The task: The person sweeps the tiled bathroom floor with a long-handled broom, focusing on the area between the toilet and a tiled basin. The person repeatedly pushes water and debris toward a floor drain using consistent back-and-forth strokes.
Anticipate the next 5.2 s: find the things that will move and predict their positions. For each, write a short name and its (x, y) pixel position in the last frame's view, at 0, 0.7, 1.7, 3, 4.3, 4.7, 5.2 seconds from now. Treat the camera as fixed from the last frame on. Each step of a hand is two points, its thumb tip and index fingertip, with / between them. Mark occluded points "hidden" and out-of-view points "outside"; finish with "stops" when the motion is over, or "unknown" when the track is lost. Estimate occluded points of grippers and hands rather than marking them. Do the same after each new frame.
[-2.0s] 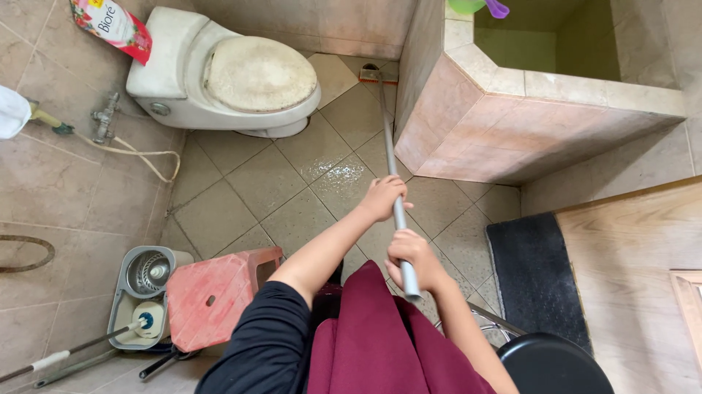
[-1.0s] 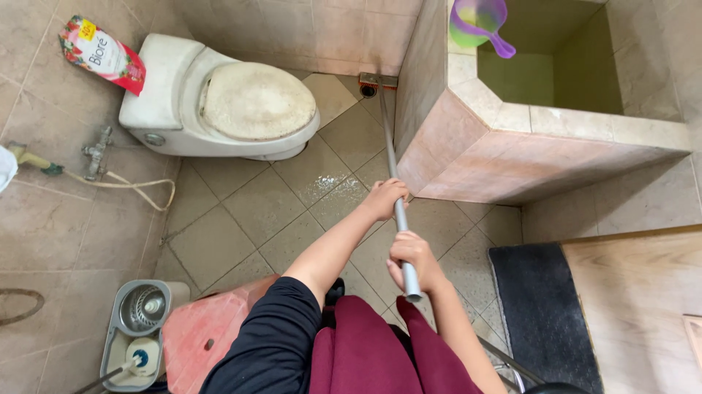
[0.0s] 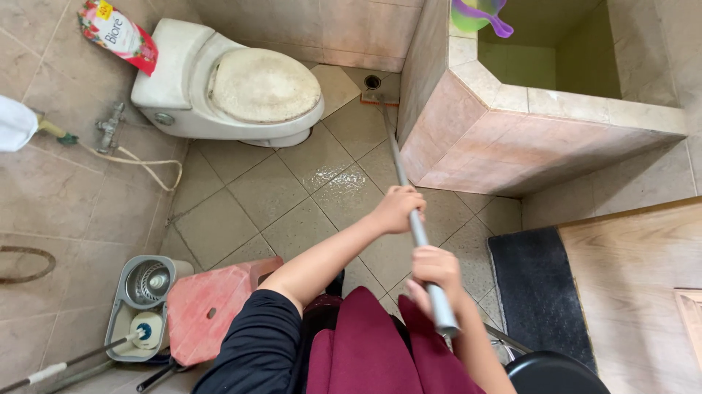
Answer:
long-handled broom with gray handle and orange bristles: (403, 177) (394, 181) (387, 133) (392, 179) (393, 145) (392, 131) (391, 140)
left hand: (422, 219)/(416, 216) (411, 222)/(405, 217) (401, 176)/(396, 175) (418, 220)/(413, 217) (408, 191)/(404, 187) (403, 177)/(398, 174) (399, 183)/(398, 181)
right hand: (404, 279)/(424, 291) (383, 285)/(401, 292) (369, 205)/(390, 216) (398, 285)/(417, 297) (382, 228)/(404, 243) (377, 213)/(397, 223) (380, 223)/(399, 231)

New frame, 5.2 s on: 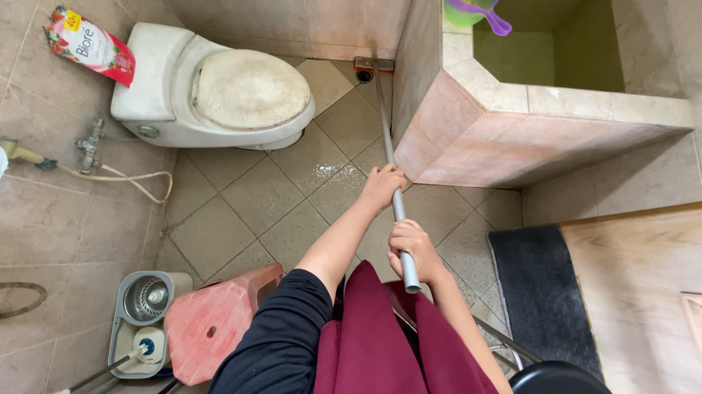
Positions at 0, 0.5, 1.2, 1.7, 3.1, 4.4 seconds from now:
long-handled broom with gray handle and orange bristles: (389, 153) (366, 171) (369, 202) (425, 238) (395, 156) (406, 203)
left hand: (399, 193)/(398, 190) (384, 206)/(381, 203) (395, 229)/(391, 227) (453, 259)/(443, 259) (405, 194)/(406, 194) (430, 234)/(424, 233)
right hand: (383, 250)/(402, 257) (369, 280)/(388, 282) (398, 325)/(418, 326) (467, 388)/outside (393, 257)/(412, 263) (415, 333)/(441, 342)

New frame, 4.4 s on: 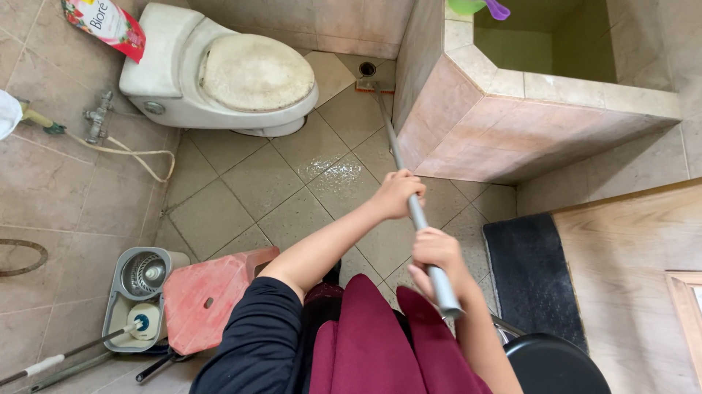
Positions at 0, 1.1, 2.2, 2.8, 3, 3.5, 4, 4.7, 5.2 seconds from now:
long-handled broom with gray handle and orange bristles: (399, 163) (395, 158) (383, 109) (366, 125) (355, 129) (339, 137) (348, 159) (403, 203) (422, 194)
left hand: (422, 204)/(416, 202) (429, 193)/(413, 200) (403, 156)/(395, 155) (383, 169)/(378, 168) (372, 170)/(366, 169) (360, 176)/(354, 174) (370, 194)/(365, 193) (431, 230)/(421, 231) (447, 227)/(434, 226)
right hand: (403, 263)/(427, 275) (404, 264)/(419, 268) (378, 181)/(393, 195) (359, 202)/(375, 213) (344, 210)/(362, 217) (339, 224)/(359, 226) (356, 260)/(378, 260) (426, 324)/(452, 333) (444, 312)/(466, 324)

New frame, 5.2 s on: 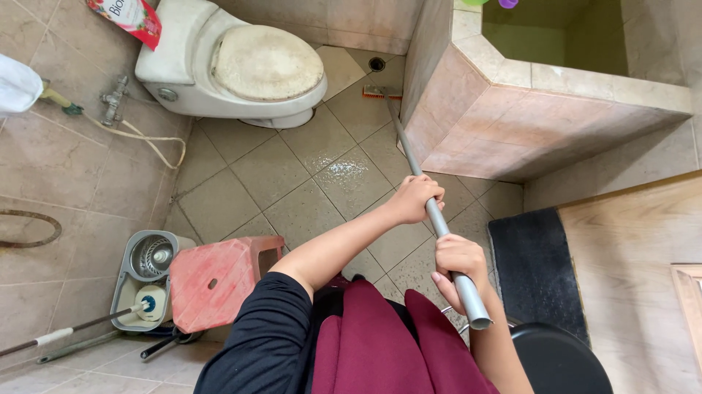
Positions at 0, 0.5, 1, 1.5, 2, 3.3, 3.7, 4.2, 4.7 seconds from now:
long-handled broom with gray handle and orange bristles: (416, 169) (397, 127) (380, 102) (380, 114) (384, 140) (378, 108) (385, 93) (384, 113) (397, 158)
left hand: (441, 207)/(429, 206) (418, 172)/(409, 170) (393, 152)/(388, 150) (391, 161)/(387, 158) (421, 188)/(408, 192) (401, 155)/(391, 152) (399, 142)/(398, 141) (395, 163)/(391, 159) (417, 198)/(407, 194)
right hand: (428, 271)/(451, 285) (391, 205)/(414, 219) (361, 178)/(381, 186) (362, 191)/(379, 197) (386, 251)/(405, 253) (360, 175)/(380, 190) (371, 154)/(389, 170) (367, 192)/(383, 201) (390, 258)/(414, 267)

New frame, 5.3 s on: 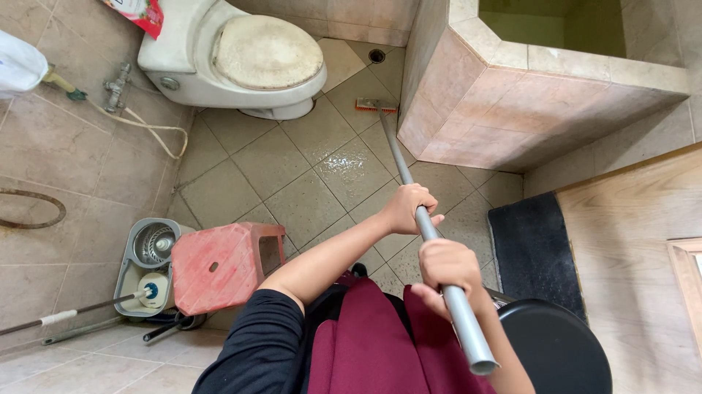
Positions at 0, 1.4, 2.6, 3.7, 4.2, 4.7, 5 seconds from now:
long-handled broom with gray handle and orange bristles: (406, 176) (381, 138) (377, 136) (370, 100) (368, 113) (351, 130) (341, 129)
left hand: (436, 219)/(419, 216) (411, 181)/(401, 177) (409, 180)/(399, 178) (377, 145)/(376, 143) (386, 157)/(378, 156) (387, 174)/(380, 179) (377, 174)/(369, 178)
right hand: (409, 288)/(440, 295) (367, 210)/(391, 229) (368, 213)/(391, 232) (345, 161)/(361, 169) (345, 186)/(364, 193) (353, 231)/(373, 234) (328, 220)/(358, 232)

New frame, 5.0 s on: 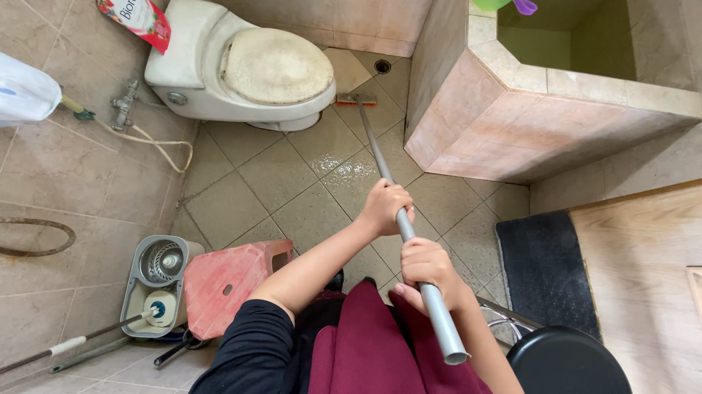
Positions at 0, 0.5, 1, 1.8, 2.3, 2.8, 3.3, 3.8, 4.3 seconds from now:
long-handled broom with gray handle and orange bristles: (385, 172) (374, 159) (355, 130) (366, 137) (398, 170) (397, 189) (374, 164) (404, 181) (405, 182)
left hand: (412, 210)/(404, 213) (400, 193)/(391, 197) (371, 167)/(365, 169) (382, 174)/(377, 171) (416, 206)/(410, 207) (431, 226)/(421, 234) (393, 201)/(387, 197) (419, 219)/(409, 218) (422, 221)/(411, 219)
right hand: (391, 283)/(418, 292) (382, 249)/(405, 261) (352, 208)/(367, 214) (360, 216)/(374, 223) (393, 266)/(417, 278) (419, 320)/(435, 319) (372, 258)/(391, 266) (394, 278)/(416, 289) (396, 279)/(412, 293)

